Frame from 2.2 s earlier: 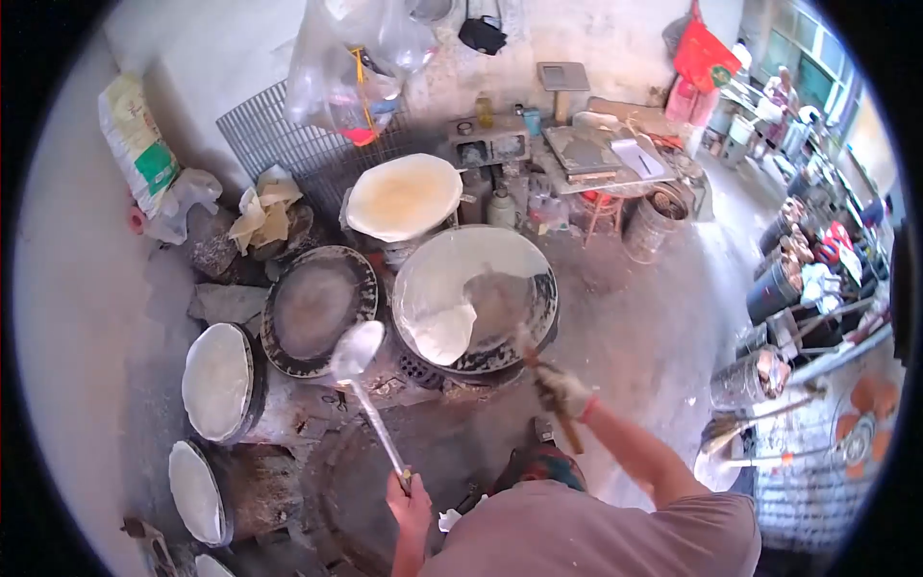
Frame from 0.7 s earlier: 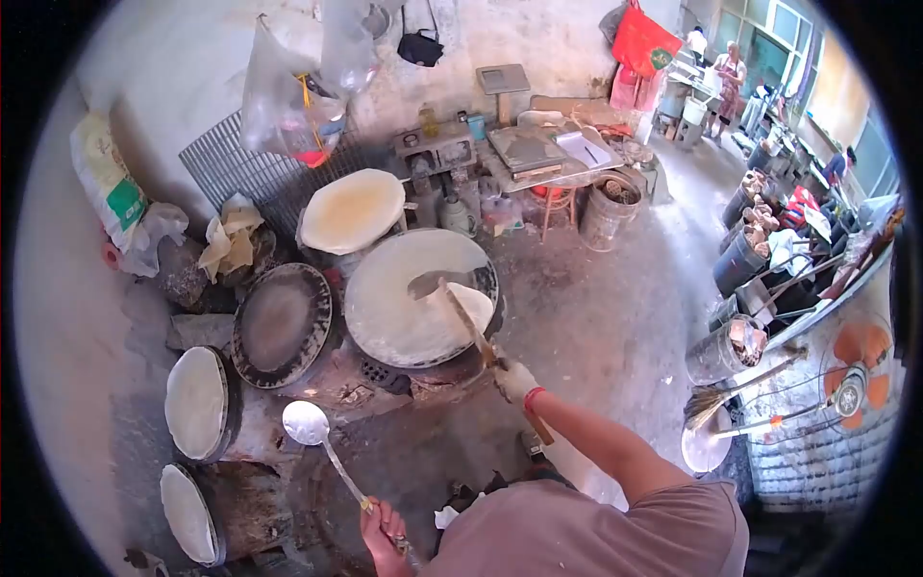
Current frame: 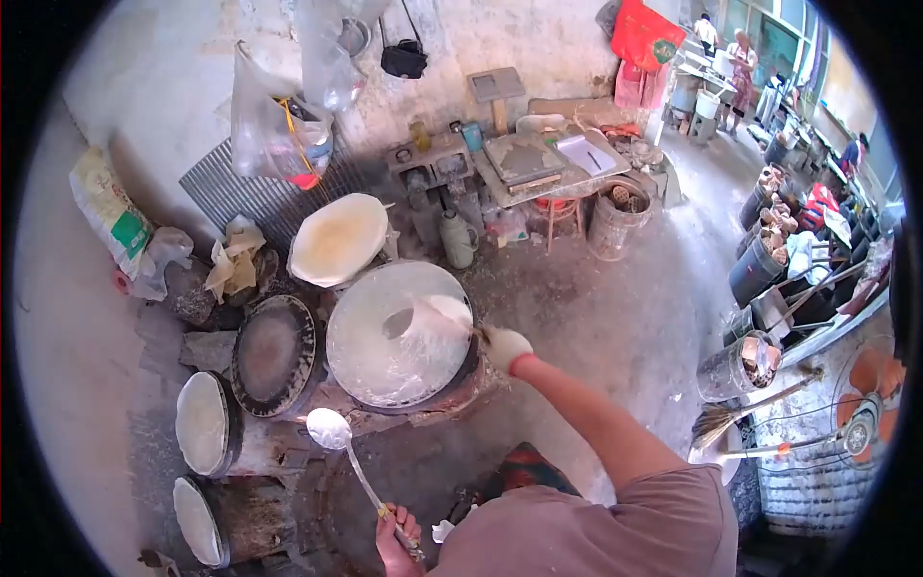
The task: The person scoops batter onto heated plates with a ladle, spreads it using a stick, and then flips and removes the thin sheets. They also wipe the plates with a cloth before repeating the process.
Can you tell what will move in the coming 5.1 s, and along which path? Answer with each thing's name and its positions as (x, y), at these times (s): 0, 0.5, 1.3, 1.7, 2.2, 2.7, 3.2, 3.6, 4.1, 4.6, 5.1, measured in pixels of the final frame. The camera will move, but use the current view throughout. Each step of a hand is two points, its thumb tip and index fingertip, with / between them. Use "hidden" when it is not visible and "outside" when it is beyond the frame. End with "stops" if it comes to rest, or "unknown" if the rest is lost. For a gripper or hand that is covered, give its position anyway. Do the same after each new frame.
long-handled metal ladle: (358, 470) (359, 474) (382, 452) (370, 404) (341, 403) (238, 375) (258, 342) (239, 340) (225, 350) (215, 381) (215, 400)
flat wooden spreading stick: (470, 332) (457, 363) (442, 332) (486, 364) (480, 358) (408, 366) (298, 356) (292, 352) (273, 357) (269, 345) (247, 353)
left hand: (387, 513)/(391, 509) (376, 513)/(378, 508) (393, 490)/(399, 489) (399, 435)/(394, 437) (356, 438)/(361, 437) (255, 411)/(258, 408) (260, 369)/(258, 364) (239, 372)/(236, 365) (223, 389)/(218, 370) (215, 422)/(209, 401) (224, 440)/(214, 426)
right hand: (482, 347)/(483, 337) (463, 377)/(465, 371) (450, 336)/(450, 336) (485, 372)/(482, 377) (466, 357)/(465, 351) (401, 368)/(399, 357) (303, 373)/(310, 362) (283, 363)/(290, 358) (272, 357)/(281, 354) (266, 354)/(273, 349) (253, 354)/(257, 351)

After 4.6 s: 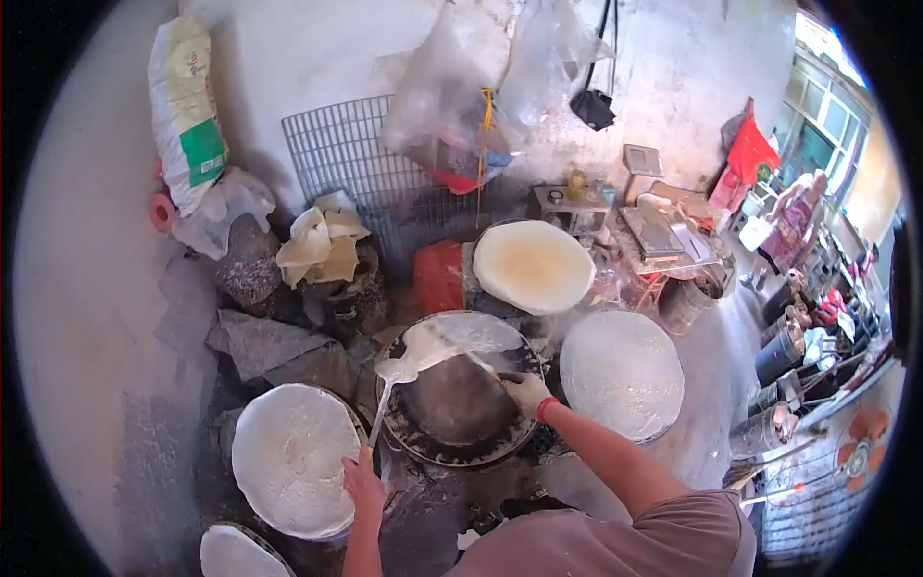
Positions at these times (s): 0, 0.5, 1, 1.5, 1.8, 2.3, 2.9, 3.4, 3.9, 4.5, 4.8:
long-handled metal ladle: (381, 413) (384, 443) (361, 491) (410, 548) (424, 548) outside outside outside (511, 557) (510, 543) (491, 552)
flat wooden spreading stick: (493, 374) (464, 381) (493, 386) (515, 349) (515, 389) (541, 443) (450, 498) (518, 479) (561, 455) (560, 410) (537, 376)
left hand: (371, 474)/(366, 443) (403, 503)/(387, 483) (429, 520)/(419, 513) (467, 558)/(454, 554) (480, 562)/(469, 558) outside outside outside outside/(547, 576) (546, 570)/(545, 563) outside
right hand: (494, 385)/(492, 380) (484, 385)/(478, 380) (505, 375)/(498, 378) (525, 350)/(520, 355) (529, 379)/(529, 382) (546, 463)/(535, 459) (457, 506)/(456, 498) (511, 491)/(506, 486) (576, 459)/(569, 454) (573, 425)/(569, 416) (541, 387)/(541, 375)

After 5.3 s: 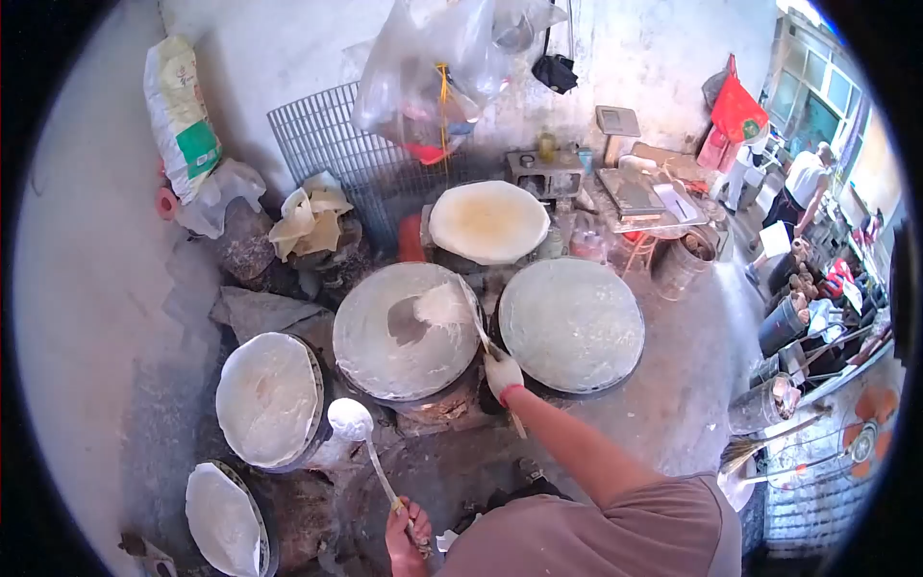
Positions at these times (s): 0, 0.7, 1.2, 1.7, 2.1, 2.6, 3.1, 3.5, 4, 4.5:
long-handled metal ladle: (376, 466) (393, 459) (416, 454) (399, 413) (396, 385) (389, 453) outside outside outside (216, 551)
flat wooden spreading stick: (489, 348) (461, 339) (462, 298) (464, 344) (454, 386) (481, 366) (304, 449) (204, 462) (174, 429) (283, 340)
thin round pancake sheet: (225, 519) (225, 519) (225, 519) (225, 519) (225, 519) (225, 519) (225, 519) (224, 524) (182, 500) (256, 404)
thin round pancake sheet: (270, 400) (270, 400) (270, 400) (270, 400) (270, 400) (270, 400) (270, 400) (270, 400) (270, 400) (250, 398)
left hand: (401, 510)/(405, 503) (413, 500)/(417, 494) (437, 489)/(444, 487) (426, 441)/(426, 448) (420, 404)/(421, 407) (405, 470)/(410, 471) outside outside outside (238, 573)/(240, 576)
right hand: (484, 360)/(485, 351) (467, 343)/(467, 337) (458, 316)/(458, 314) (476, 349)/(470, 348) (471, 393)/(464, 386) (466, 356)/(459, 355) (314, 469)/(316, 466) (210, 474)/(222, 465) (186, 454)/(191, 453) (289, 360)/(299, 354)

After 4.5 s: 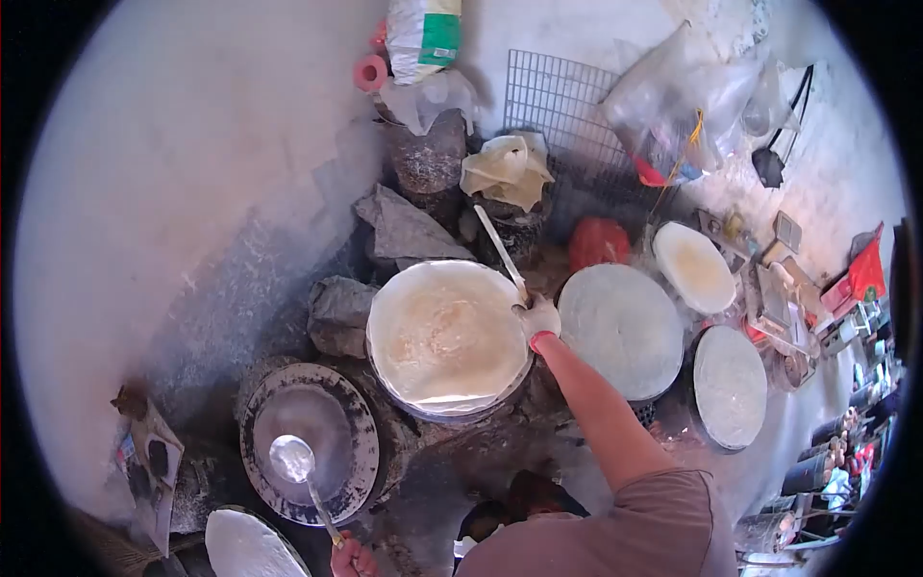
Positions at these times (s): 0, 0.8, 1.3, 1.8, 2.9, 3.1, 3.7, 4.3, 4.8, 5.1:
long-handled metal ladle: (316, 502) (341, 505) (456, 494) (597, 450) outside outside hidden hidden outside (513, 394)
flat wooden spreading stick: (519, 284) (496, 237) (721, 186) (690, 279) outside outside outside hidden (553, 494) (550, 407)
thin round pancake sheet: (448, 336) (436, 307) (699, 246) (708, 261) hidden hidden hidden hidden (695, 266) (695, 266)
thin round pancake sheet: (447, 327) (436, 310) (708, 248) (713, 262) hidden hidden hidden hidden hidden hidden
left hand: (340, 539)/(347, 545) (365, 537)/(371, 550) (478, 520)/(488, 534) (619, 481)/(627, 496) outside outside outside unknown
right hand: (519, 308)/(528, 306) (490, 275)/(490, 269) (723, 208)/(722, 202) (704, 286)/(703, 288) outside outside outside unknown

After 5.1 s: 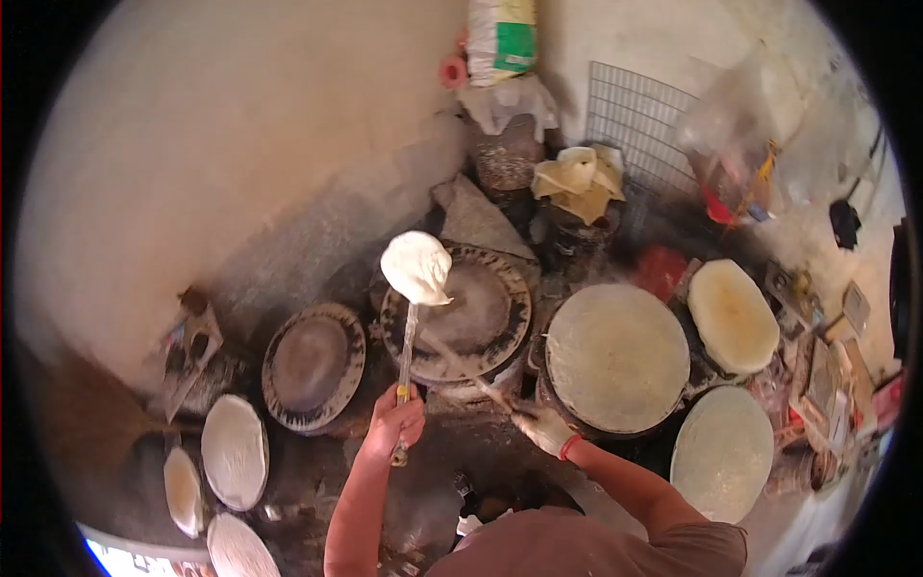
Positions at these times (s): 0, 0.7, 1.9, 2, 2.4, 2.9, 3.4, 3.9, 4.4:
long-handled metal ladle: (408, 343) (453, 285) (368, 312) (367, 322) (358, 347) (339, 332) (388, 365) (413, 398) (401, 396)
flat wooden spreading stick: (495, 395) (497, 337) (475, 315) (475, 311) (463, 293) (452, 318) (485, 311) (489, 296) (482, 354)
left hand: (418, 401)/(415, 399) (440, 325)/(438, 313) (340, 357)/(346, 331) (340, 364)/(344, 339) (341, 392)/(339, 373) (361, 376)/(359, 378) (402, 412)/(394, 409) (425, 450)/(414, 446) (405, 452)/(394, 442)
right hand: (513, 426)/(509, 408) (496, 341)/(498, 337) (463, 316)/(464, 313) (466, 314)/(471, 310) (468, 309)/(467, 305) (469, 317)/(470, 321) (493, 307)/(500, 312) (491, 300)/(491, 304) (500, 357)/(498, 359)

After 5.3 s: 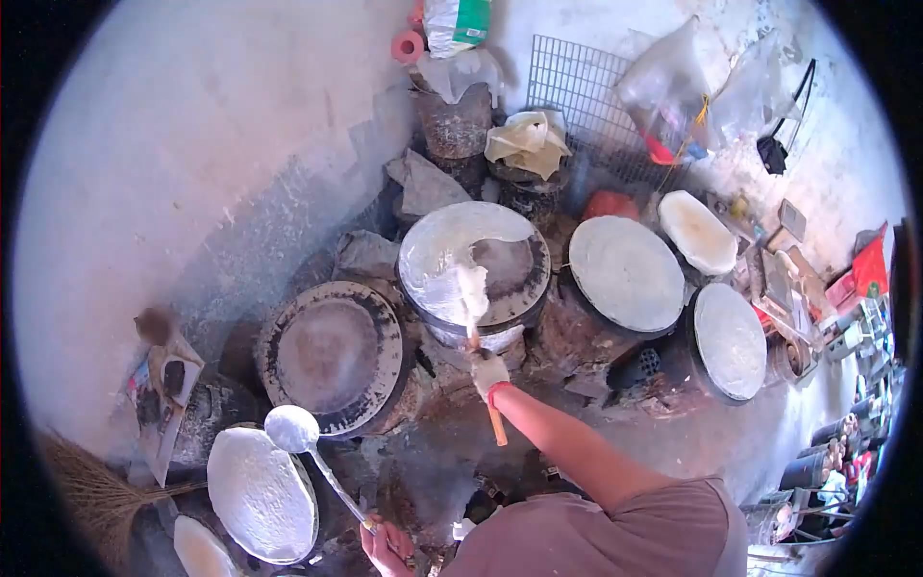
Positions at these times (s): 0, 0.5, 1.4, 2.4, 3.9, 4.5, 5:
long-handled metal ladle: (332, 480) (380, 457) (492, 376) (491, 366) (506, 304) (345, 311) (303, 337)
flat wooden spreading stick: (479, 353) (513, 336) (573, 333) (548, 276) (532, 303) (440, 322) (388, 346)
left hand: (374, 520)/(383, 527) (434, 503)/(431, 499) (534, 422)/(530, 423) (515, 411)/(514, 408) (516, 329)/(521, 330) (377, 352)/(372, 350) (315, 381)/(303, 371)
right hand: (477, 356)/(476, 357) (511, 351)/(508, 359) (583, 331)/(578, 329) (550, 274)/(546, 274) (542, 311)/(532, 309) (449, 327)/(443, 323) (382, 342)/(378, 341)

